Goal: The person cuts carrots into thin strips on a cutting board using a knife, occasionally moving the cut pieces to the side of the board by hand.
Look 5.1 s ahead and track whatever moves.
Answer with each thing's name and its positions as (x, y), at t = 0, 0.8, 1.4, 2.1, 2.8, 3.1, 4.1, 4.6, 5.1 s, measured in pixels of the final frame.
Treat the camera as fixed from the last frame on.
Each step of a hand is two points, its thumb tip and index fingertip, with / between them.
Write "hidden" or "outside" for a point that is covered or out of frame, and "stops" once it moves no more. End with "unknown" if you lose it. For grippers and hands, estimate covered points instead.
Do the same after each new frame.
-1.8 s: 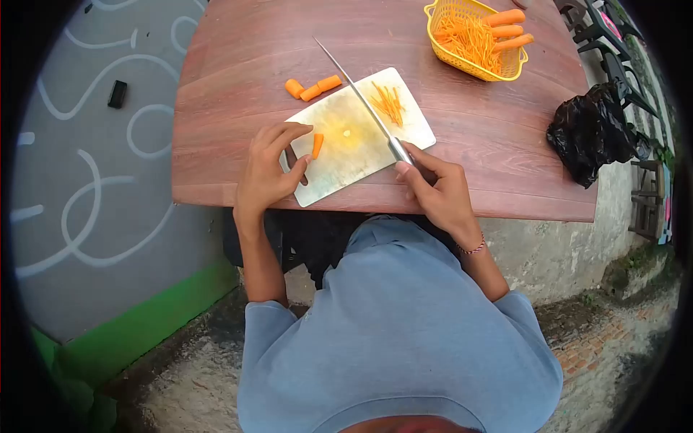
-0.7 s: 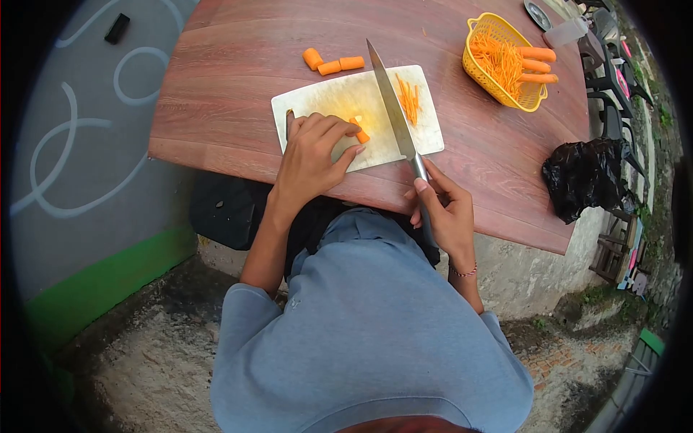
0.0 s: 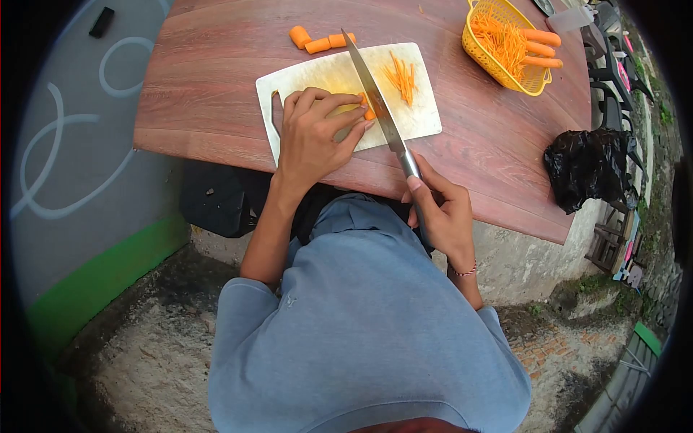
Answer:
large steel kitchen knife: (382, 115) (386, 129) (378, 109) (378, 113) (376, 113) (381, 112) (377, 90) (380, 98) (379, 105)
right hand: (407, 181)/(406, 153) (413, 197)/(411, 171) (398, 171)/(400, 145) (403, 180)/(400, 155) (391, 190)/(397, 162) (398, 186)/(402, 157) (391, 153)/(394, 129) (397, 171)/(399, 143) (394, 182)/(397, 153)

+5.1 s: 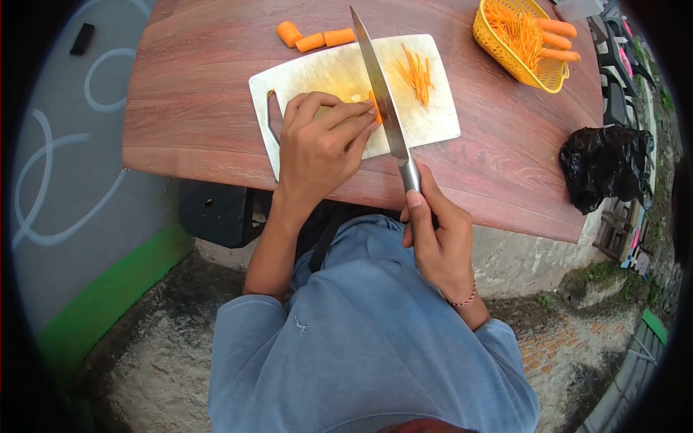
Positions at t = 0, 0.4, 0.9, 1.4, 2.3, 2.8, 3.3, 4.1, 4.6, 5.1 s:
large steel kitchen knife: (388, 108) (383, 108) (385, 85) (389, 100) (394, 100) (389, 99) (389, 89) (392, 98) (387, 101) (386, 77)
right hand: (408, 198)/(410, 163) (396, 198)/(407, 163) (403, 152)/(404, 126) (413, 179)/(415, 149) (413, 181)/(417, 150) (410, 180)/(415, 148) (411, 155)/(411, 132) (417, 172)/(416, 146) (409, 177)/(413, 147) (405, 139)/(406, 114)

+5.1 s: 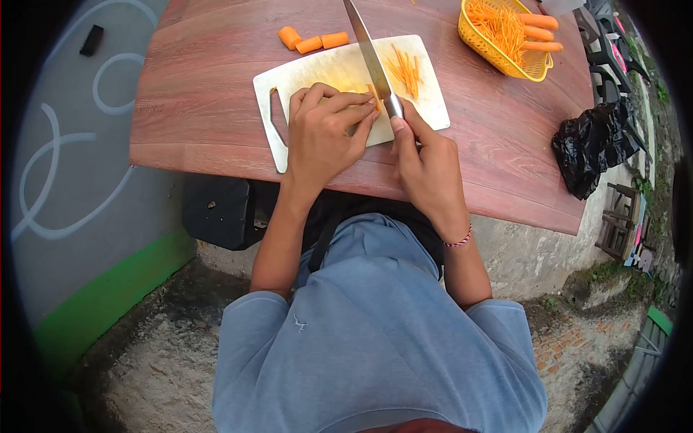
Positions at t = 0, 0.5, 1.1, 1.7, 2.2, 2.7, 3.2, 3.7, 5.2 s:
large steel kitchen knife: (377, 71) (379, 89) (379, 91) (375, 94) (373, 79) (395, 77) (401, 91) (386, 89) (379, 84)
left hand: (371, 116)/(371, 106) (365, 122)/(373, 105) (365, 123)/(372, 105) (366, 125)/(370, 108) (368, 125)/(372, 107) (365, 120)/(370, 105) (365, 97)/(365, 92) (372, 107)/(358, 96) (362, 131)/(366, 112)
right hand: (395, 126)/(397, 105) (400, 155)/(400, 131) (398, 158)/(400, 133) (388, 160)/(397, 130) (395, 140)/(399, 117) (413, 132)/(412, 108) (420, 148)/(417, 124) (406, 145)/(399, 123) (397, 142)/(391, 118)

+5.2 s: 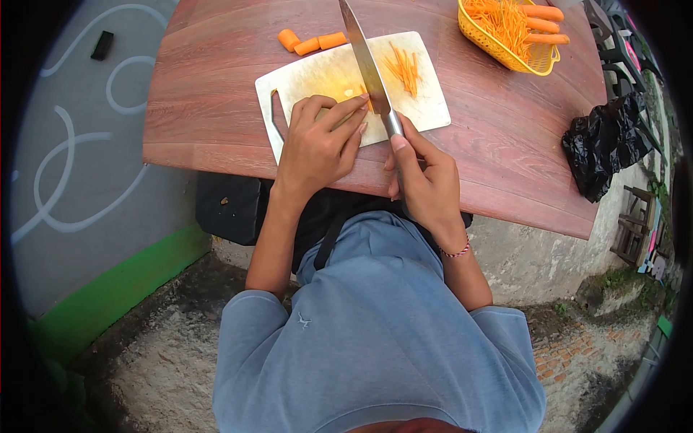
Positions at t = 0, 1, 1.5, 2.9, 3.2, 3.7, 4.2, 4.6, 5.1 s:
large steel kitchen knife: (374, 82) (371, 83) (367, 85) (373, 92) (392, 85) (413, 90) (413, 88) (410, 89) (407, 91)
cylindrical carrot chunk: (332, 40) (332, 40) (332, 40) (332, 40) (354, 53) (360, 64) (359, 55) (328, 40) (326, 37)
left hand: (360, 130)/(362, 110) (359, 128)/(362, 108) (362, 130)/(362, 110) (322, 71)/(305, 39) (318, 42)/(318, 30) (362, 113)/(366, 95) (348, 61)/(356, 44) (331, 53)/(336, 34) (358, 107)/(356, 98)
right hand: (392, 139)/(388, 115) (390, 142)/(386, 118) (384, 144)/(385, 122) (401, 146)/(391, 120) (417, 139)/(407, 111) (431, 143)/(425, 115) (430, 143)/(426, 116) unknown

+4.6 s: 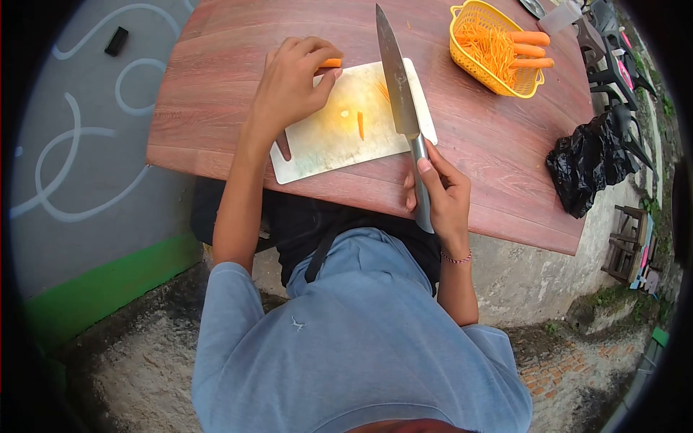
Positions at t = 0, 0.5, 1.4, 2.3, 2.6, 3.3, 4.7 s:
large steel kitchen knife: (402, 112) (399, 113) (386, 107) (327, 132) (339, 156) (368, 133) (407, 103)
bunch of thin carrot slices: hidden hidden (391, 94) (352, 113) (349, 119) (310, 103) (310, 103)
left hand: (332, 75)/(338, 58) (353, 127)/(352, 118) (354, 137)/(351, 118) (367, 177)/(370, 133) (353, 163)/(346, 120) (340, 164)/(338, 138) (342, 120)/(356, 113)

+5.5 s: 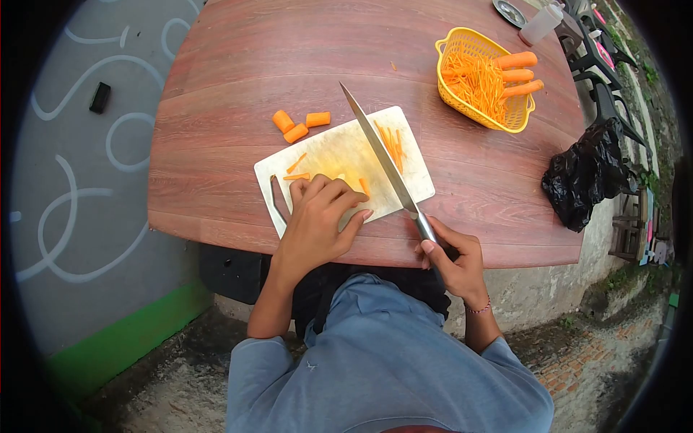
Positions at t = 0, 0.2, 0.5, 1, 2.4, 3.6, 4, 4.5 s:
large steel kitchen knife: (392, 173) (389, 177) (382, 179) (364, 157) (374, 153) (359, 162) (362, 177) (359, 158)
left hand: (364, 214)/(358, 203) (353, 205)/(353, 190) (356, 206)/(362, 188) (365, 213)/(362, 186) (364, 212)/(356, 185) stops
right hand: (421, 244)/(421, 214) (419, 244)/(415, 214) (407, 239)/(405, 209) (387, 220)/(389, 189) (390, 212)/(393, 182) (378, 219)/(383, 182) (380, 244)/(387, 205) (376, 217)/(382, 179)

